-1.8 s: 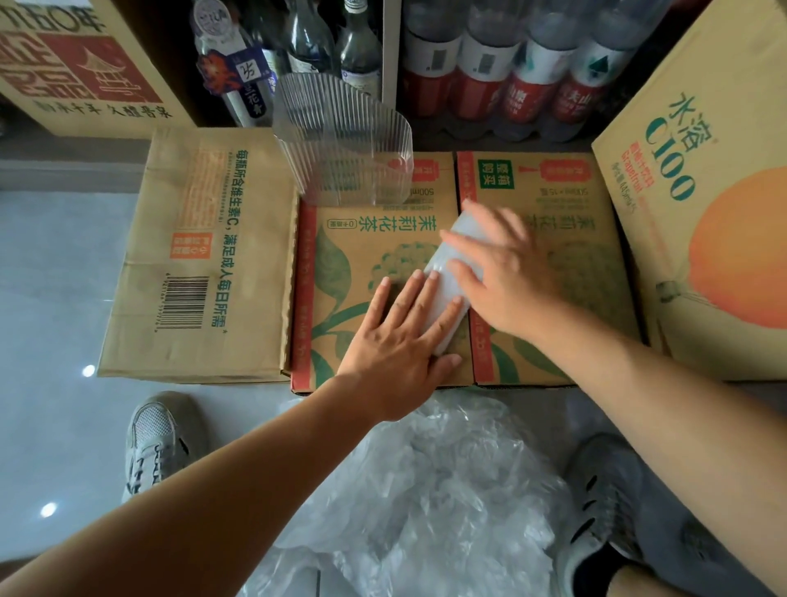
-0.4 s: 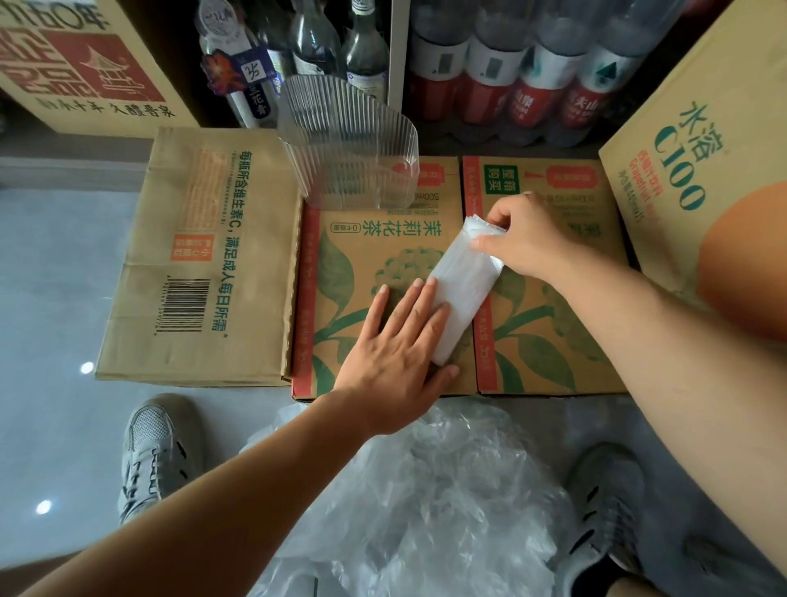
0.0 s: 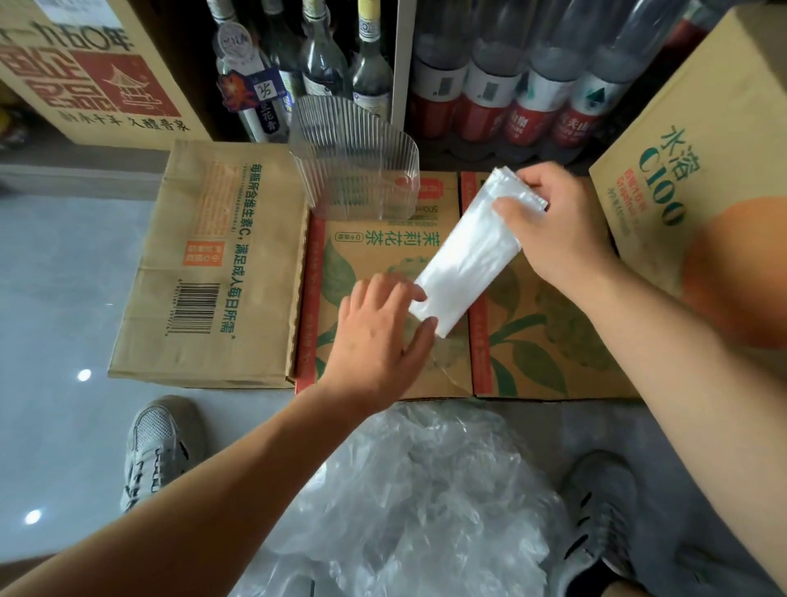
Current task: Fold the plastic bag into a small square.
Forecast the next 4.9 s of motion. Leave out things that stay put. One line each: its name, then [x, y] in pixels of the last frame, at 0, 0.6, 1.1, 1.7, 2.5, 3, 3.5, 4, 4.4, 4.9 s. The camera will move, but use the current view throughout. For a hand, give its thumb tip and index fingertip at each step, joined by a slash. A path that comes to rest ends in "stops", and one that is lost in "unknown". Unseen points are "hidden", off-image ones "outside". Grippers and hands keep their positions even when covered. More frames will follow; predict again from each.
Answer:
white folded plastic bag: [475, 252] [419, 317] [419, 330] [421, 308] [437, 318] [440, 316] [429, 299] [405, 313] [406, 306] [422, 305]
left hand: [431, 320]/[420, 301] [401, 325]/[422, 307] [428, 329]/[436, 313] [402, 312]/[427, 281] [433, 326]/[435, 325] [435, 328]/[435, 336] [429, 325]/[430, 325] [399, 301]/[409, 296] [397, 306]/[410, 295] [400, 316]/[417, 286]
right hand: [501, 199]/[507, 183] [413, 370]/[414, 346] [411, 355]/[415, 352] [426, 301]/[427, 298] [444, 284]/[445, 279] [448, 279]/[441, 266] [426, 297]/[427, 290] [411, 325]/[432, 273] [413, 337]/[415, 330] [427, 295]/[427, 302]

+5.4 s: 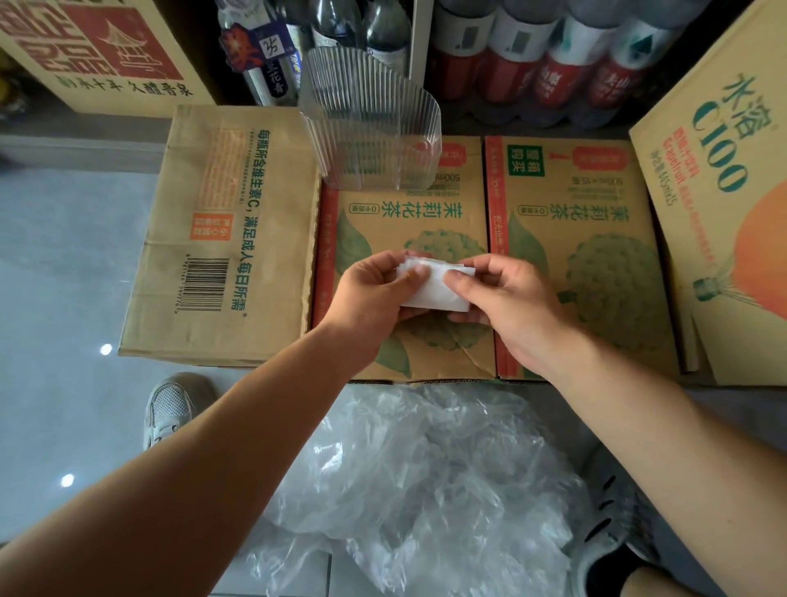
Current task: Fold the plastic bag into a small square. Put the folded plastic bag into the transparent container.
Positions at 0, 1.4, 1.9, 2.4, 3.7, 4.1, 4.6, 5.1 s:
white folded plastic bag: [435, 283] [374, 97] [370, 95] [375, 147] [374, 161] stops
left hand: [424, 270]/[428, 265] [358, 137]/[284, 76] [347, 106]/[310, 86] [341, 110]/[311, 86] [345, 109]/[313, 89] [344, 139]/[306, 131] [346, 383]/[336, 386] [342, 459]/[334, 422]
right hand: [444, 278]/[452, 271] [378, 90]/[387, 96] [369, 91]/[381, 106] [368, 173]/[374, 137] [379, 163]/[374, 137] [413, 182]/[414, 152] [429, 454]/[426, 430] [374, 484]/[383, 417]

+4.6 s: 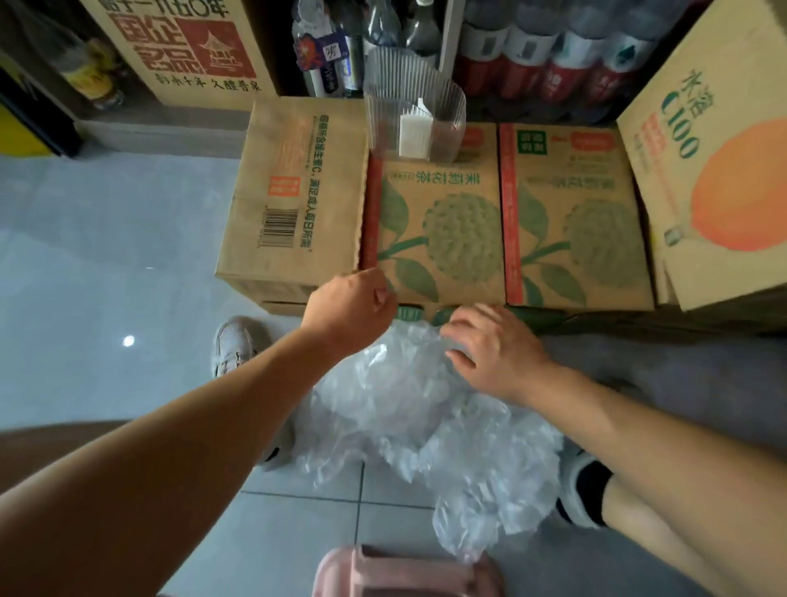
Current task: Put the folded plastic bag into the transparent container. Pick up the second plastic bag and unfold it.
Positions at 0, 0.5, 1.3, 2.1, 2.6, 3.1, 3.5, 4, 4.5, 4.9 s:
clear plastic bag with handles: hidden hidden [429, 257] [475, 219] [456, 223] [439, 194] [437, 205] [459, 225] [468, 234] [467, 240]
left hand: [392, 294]/[383, 299] [386, 357]/[378, 334] [412, 176]/[392, 202] [455, 240]/[449, 218] [427, 202]/[429, 199] [411, 179]/[410, 180] [408, 173]/[404, 175] [423, 184]/[411, 187] [456, 187]/[446, 184] [450, 203]/[449, 200]
right hand: [453, 354]/[450, 340] [406, 390]/[414, 340] [465, 238]/[481, 275] [513, 157]/[526, 143] [501, 186]/[503, 183] [491, 211]/[492, 192] [522, 179]/[522, 194] [536, 187]/[545, 187] [459, 186]/[463, 184] [455, 188]/[458, 182]

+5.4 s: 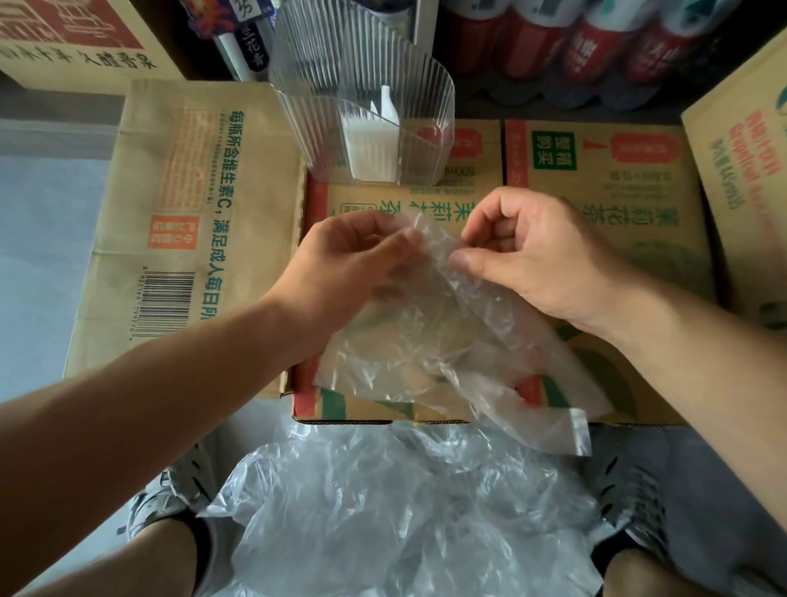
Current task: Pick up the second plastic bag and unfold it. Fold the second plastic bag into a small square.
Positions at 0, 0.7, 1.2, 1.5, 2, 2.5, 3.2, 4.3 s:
clear plastic bag with handles: [443, 335] [442, 320] [438, 316] [430, 330] [422, 275] [438, 262] [458, 269] [470, 267]
left hand: [415, 240]/[420, 246] [388, 228]/[403, 226] [398, 223]/[405, 233] [390, 219]/[397, 233] [336, 186]/[350, 201] [363, 248]/[337, 206] [358, 326]/[351, 324] [424, 290]/[413, 232]
right hand: [449, 264]/[463, 248] [456, 270]/[467, 251] [447, 277]/[438, 261] [434, 269]/[443, 294] [548, 258]/[569, 287] [560, 206]/[587, 173] [581, 293]/[589, 295] [550, 292]/[562, 276]

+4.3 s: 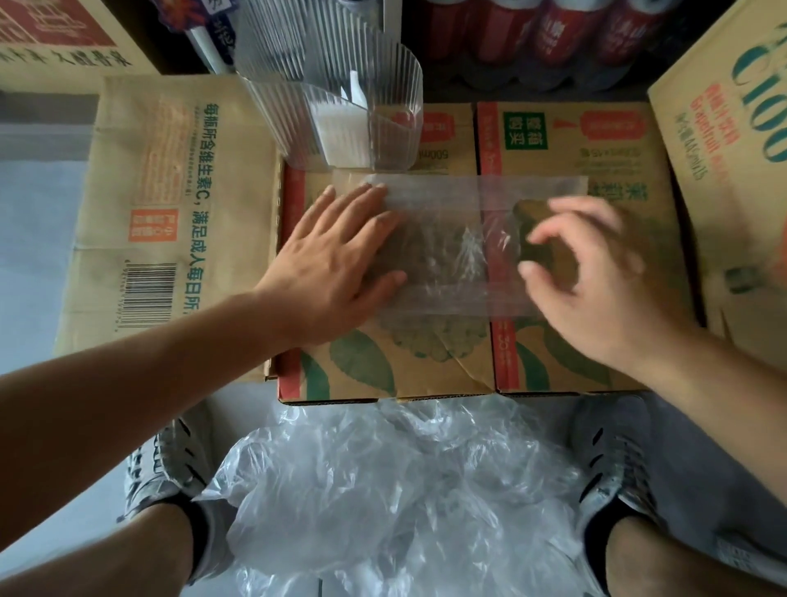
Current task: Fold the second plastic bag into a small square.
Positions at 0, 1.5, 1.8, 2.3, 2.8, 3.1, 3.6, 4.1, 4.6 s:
clear plastic bag with handles: [445, 246] [417, 256] [412, 254] [411, 233] [409, 254] [410, 244] [406, 234] [413, 238] [439, 241]
left hand: [401, 270]/[389, 215] [341, 353]/[344, 326] [344, 327]/[343, 324] [332, 259]/[329, 262] [366, 271]/[352, 262] [351, 242]/[341, 234] [359, 226]/[330, 190] [366, 243]/[375, 182] [405, 280]/[390, 203]
right hand: [523, 267]/[535, 251] [447, 336]/[460, 314] [444, 344]/[455, 314] [438, 313]/[444, 298] [448, 262]/[451, 266] [457, 224]/[461, 226] [445, 212]/[452, 212] [450, 213]/[459, 208] [527, 189]/[548, 167]

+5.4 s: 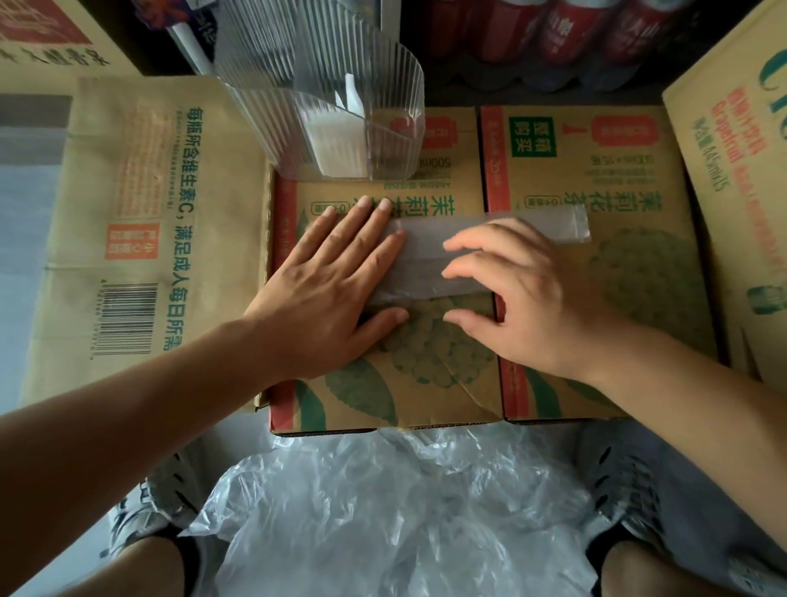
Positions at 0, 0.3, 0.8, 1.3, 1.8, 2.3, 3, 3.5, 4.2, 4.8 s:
clear plastic bag with handles: [433, 256] [426, 254] [415, 241] [413, 236] [418, 237] [412, 237] [428, 236] [426, 235] [419, 238] [438, 238]
left hand: [404, 304]/[392, 224] [400, 306]/[382, 226] [357, 250]/[349, 255] [343, 233]/[337, 202] [388, 286]/[378, 213] [396, 302]/[364, 208] [393, 302]/[364, 209] [355, 306]/[331, 218] [354, 311]/[334, 222] [397, 240]/[397, 187]
right hand: [450, 313]/[453, 274] [461, 278]/[461, 277] [457, 252]/[456, 243] [461, 222]/[463, 212] [463, 220]/[465, 213] [434, 256]/[433, 206] [480, 270]/[483, 206] [479, 272]/[483, 208] [462, 291]/[460, 225] [477, 265]/[473, 226]

